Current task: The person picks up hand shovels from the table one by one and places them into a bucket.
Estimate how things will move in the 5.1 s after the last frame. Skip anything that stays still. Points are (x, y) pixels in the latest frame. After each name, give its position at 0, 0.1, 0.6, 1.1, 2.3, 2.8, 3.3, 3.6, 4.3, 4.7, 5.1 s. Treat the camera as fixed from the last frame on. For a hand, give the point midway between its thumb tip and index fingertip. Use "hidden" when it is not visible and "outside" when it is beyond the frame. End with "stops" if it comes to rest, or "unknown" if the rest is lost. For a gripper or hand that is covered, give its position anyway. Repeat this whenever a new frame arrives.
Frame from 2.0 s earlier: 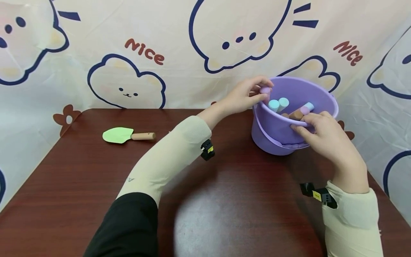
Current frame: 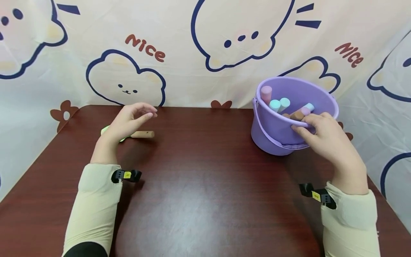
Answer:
green hand shovel with wooden handle: (131, 135) (131, 135) (131, 135) (130, 132) (128, 131) (127, 123) (126, 121) (130, 116) (151, 118) (158, 113) (172, 98)
left hand: (151, 114) (150, 118) (151, 124) (151, 136) (147, 133) (139, 123) (132, 111) (129, 103) (141, 99) (148, 93) (162, 76)

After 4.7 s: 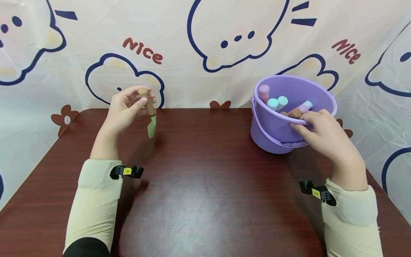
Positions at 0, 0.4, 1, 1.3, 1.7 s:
green hand shovel with wooden handle: (152, 114) (164, 99) (186, 62) (199, 50) (217, 30)
left hand: (146, 95) (159, 78) (179, 31) (193, 14) outside

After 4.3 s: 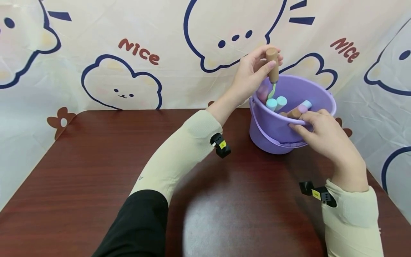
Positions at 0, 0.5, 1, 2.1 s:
green hand shovel with wooden handle: (274, 81) (277, 91) (278, 90) hidden
left hand: (274, 56) (279, 76) (278, 89) (267, 95)

